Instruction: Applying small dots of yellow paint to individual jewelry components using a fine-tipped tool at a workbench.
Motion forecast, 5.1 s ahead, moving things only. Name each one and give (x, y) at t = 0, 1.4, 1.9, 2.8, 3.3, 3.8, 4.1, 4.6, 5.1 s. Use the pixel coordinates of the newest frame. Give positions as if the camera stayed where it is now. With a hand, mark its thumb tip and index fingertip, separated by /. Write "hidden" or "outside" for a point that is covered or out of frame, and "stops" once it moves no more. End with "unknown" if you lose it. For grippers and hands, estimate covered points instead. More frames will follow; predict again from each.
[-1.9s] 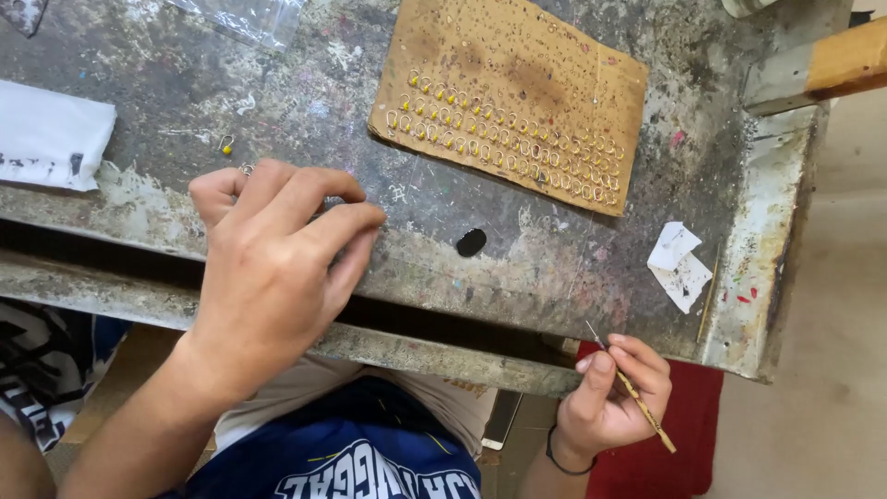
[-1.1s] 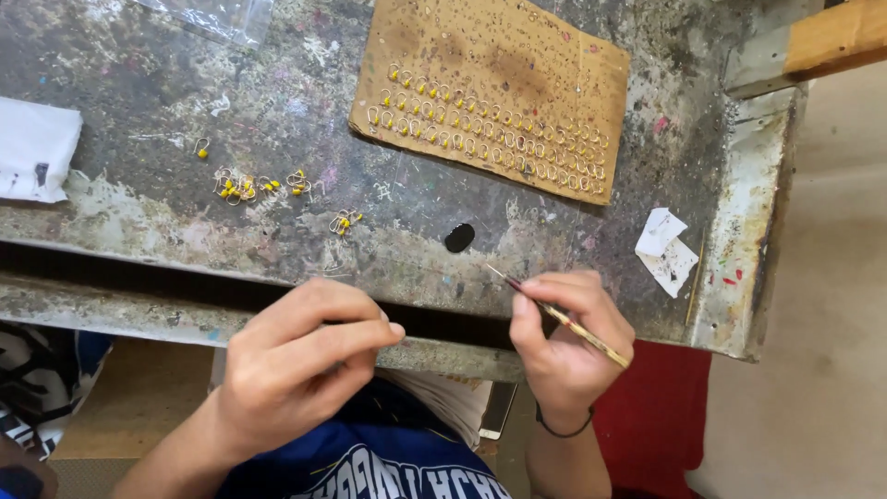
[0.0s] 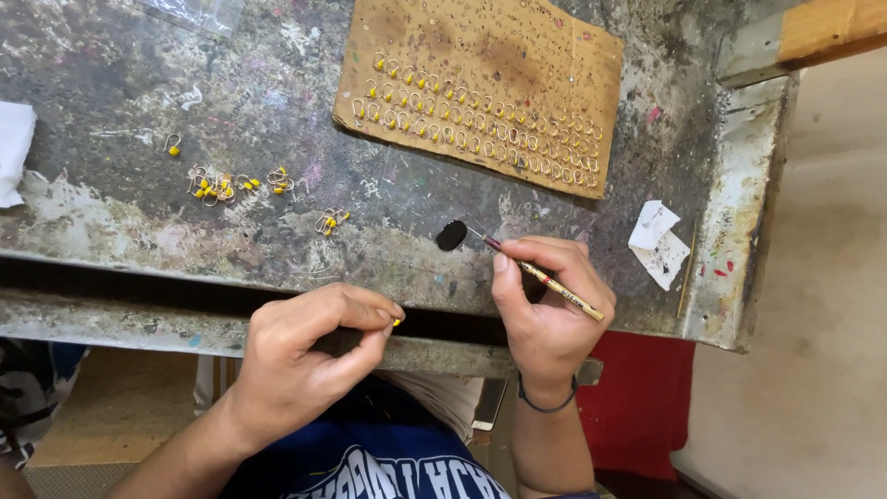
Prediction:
fine-tipped paint tool with yellow patterned handle: (543, 277) (470, 367) (470, 367) (469, 369) (469, 369) (468, 369) (496, 371) (535, 284) (550, 320)
right hand: (506, 252)/(506, 252) (423, 339)/(447, 348) (421, 338)/(445, 347) (420, 341)/(443, 347) (422, 339)/(442, 347) (421, 341)/(443, 347) (457, 335)/(475, 339) (492, 253)/(493, 253) (507, 282)/(517, 280)

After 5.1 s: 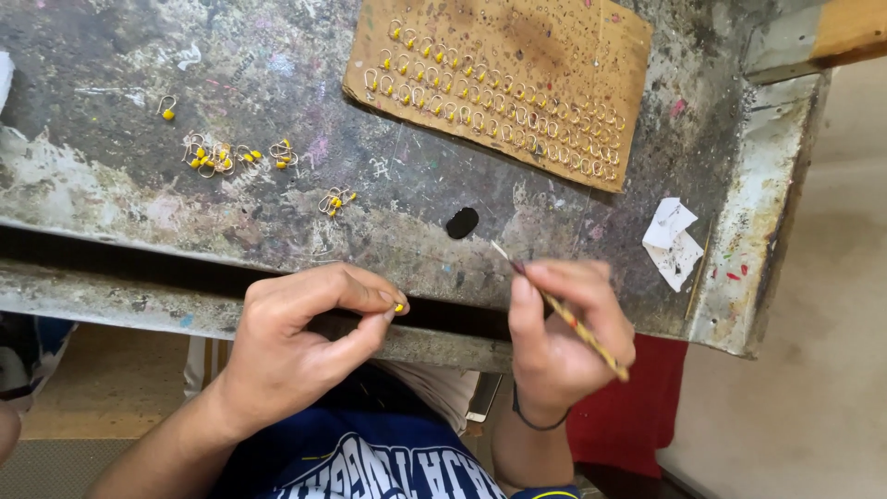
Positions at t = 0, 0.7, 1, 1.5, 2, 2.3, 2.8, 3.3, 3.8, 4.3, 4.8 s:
fine-tipped paint tool with yellow patterned handle: (565, 316) (482, 358) (481, 357) (482, 356) (482, 356) (481, 357) (573, 292) (555, 272) (570, 292) (475, 362) (476, 358)
right hand: (522, 274)/(533, 273) (429, 326)/(455, 338) (427, 325)/(452, 336) (428, 326)/(453, 334) (426, 324)/(451, 335) (426, 326)/(451, 334) (528, 252)/(527, 255) (510, 240)/(510, 240) (523, 254)/(532, 255) (427, 335)/(452, 343) (423, 329)/(446, 338)

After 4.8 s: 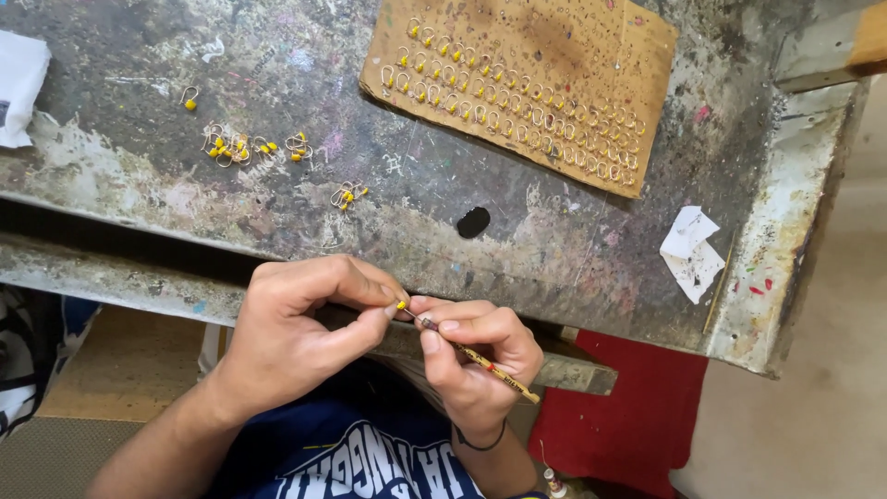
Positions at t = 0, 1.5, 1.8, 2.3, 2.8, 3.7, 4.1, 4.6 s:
fine-tipped paint tool with yellow patterned handle: (478, 359) (478, 359) (479, 360) (479, 361) (478, 359) (478, 359) (478, 359) (646, 377)
hook earring with yellow bead: (401, 305) (401, 304) (400, 305) (402, 304) (399, 304) (399, 304) (399, 304) (417, 334)
left hand: (389, 306)/(384, 314) (392, 306)/(384, 313) (394, 307)/(383, 314) (391, 309)/(384, 314) (391, 306)/(383, 314) (393, 306)/(382, 313) (392, 306)/(381, 314) (407, 336)/(403, 335)
right hand: (426, 327)/(449, 337) (428, 327)/(449, 335) (429, 332)/(449, 336) (427, 331)/(448, 336) (426, 328)/(446, 335) (426, 331)/(446, 335) (426, 330)/(447, 334) (623, 312)/(634, 323)

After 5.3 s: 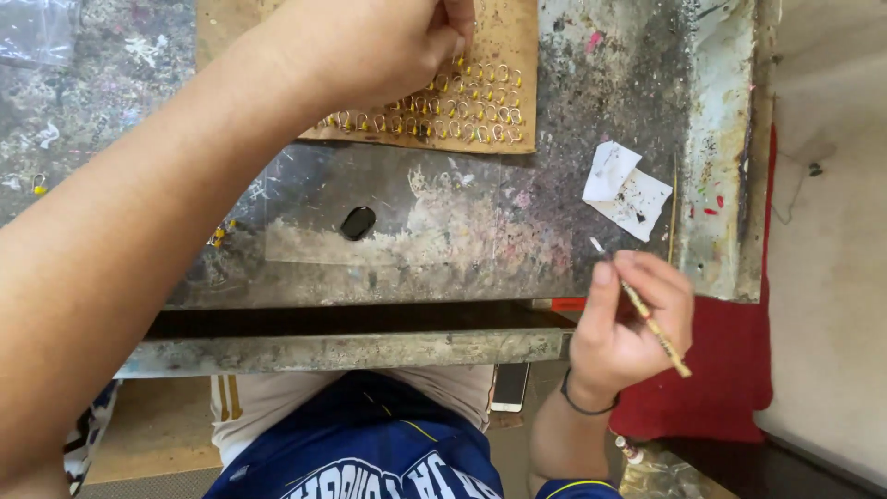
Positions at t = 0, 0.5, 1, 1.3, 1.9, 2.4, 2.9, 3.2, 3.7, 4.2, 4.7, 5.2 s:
fine-tipped paint tool with yellow patterned handle: (644, 313) (658, 327) (660, 324) (664, 324) (651, 331) (508, 311) (443, 258) (440, 258) (451, 364) (384, 369) stops
hook earring with yellow bead: (230, 225) (230, 225) (230, 225) (230, 225) (231, 224) (266, 267) (298, 307) (316, 330) (316, 321) stops
left hand: (453, 41)/(455, 48) (441, 37)/(436, 44) (442, 40)/(441, 45) unknown
right hand: (607, 264)/(624, 265) (623, 286)/(638, 291) (633, 290)/(649, 293) (638, 290)/(652, 292) (619, 296)/(618, 282) (460, 282)/(468, 273) (403, 236)/(397, 234) (400, 235)/(395, 232) (405, 325)/(416, 323) (341, 345)/(360, 349) (335, 342)/(357, 346) (335, 339)/(357, 346)

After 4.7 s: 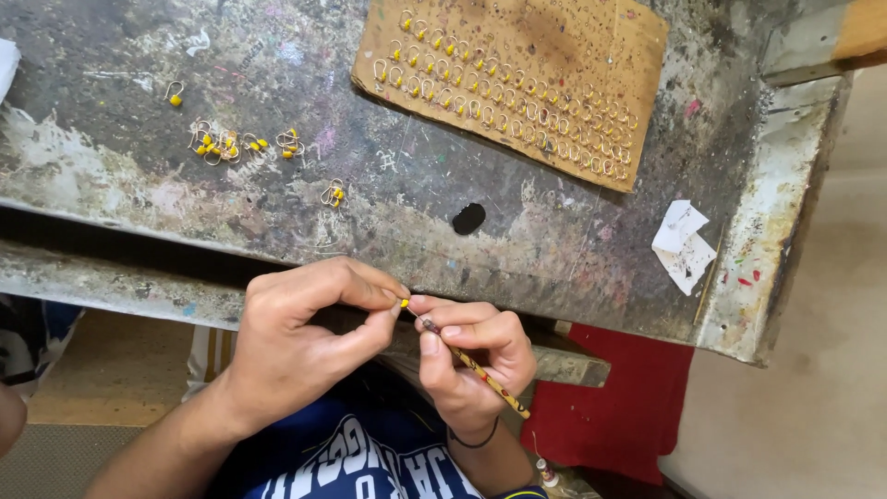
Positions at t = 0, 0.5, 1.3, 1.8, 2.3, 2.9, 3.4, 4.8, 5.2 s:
fine-tipped paint tool with yellow patterned handle: (475, 369) (475, 368) (474, 367) (472, 368) (559, 292) (550, 277) (492, 375) (481, 355) (481, 354)
right hand: (425, 331)/(451, 341) (426, 328)/(451, 340) (426, 330)/(449, 339) (424, 332)/(447, 341) (516, 251)/(520, 254) (511, 239)/(513, 240) (443, 342)/(469, 347) (427, 326)/(453, 334) (429, 324)/(453, 332)

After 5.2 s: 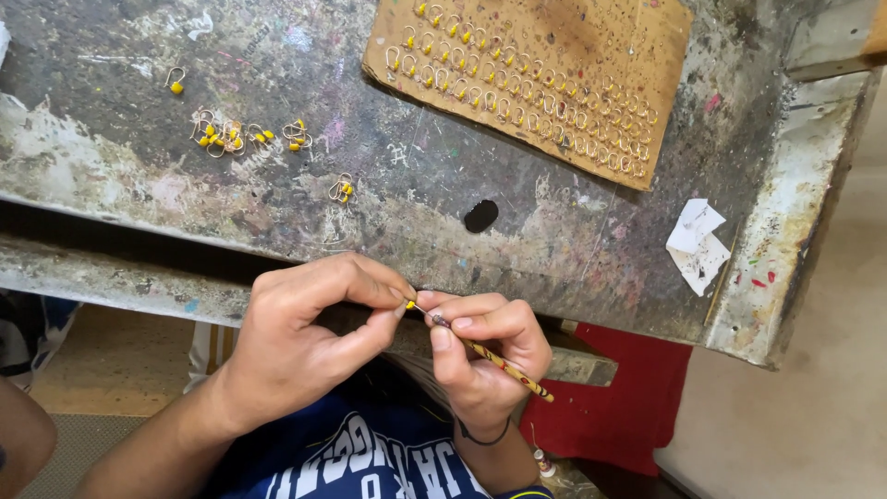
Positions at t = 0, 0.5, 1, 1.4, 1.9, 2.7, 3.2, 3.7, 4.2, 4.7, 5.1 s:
fine-tipped paint tool with yellow patterned handle: (491, 356) (491, 357) (491, 357) (490, 360) (489, 360) (520, 374) (568, 284) (570, 285) (492, 363) stops
right hand: (438, 325)/(463, 333) (437, 327)/(461, 335) (439, 326)/(464, 334) (437, 330)/(462, 336) (436, 330)/(460, 336) (477, 335)/(500, 341) (523, 241)/(524, 245) (527, 242)/(528, 245) (443, 336)/(469, 344) (436, 331)/(460, 339) (435, 331)/(460, 339)

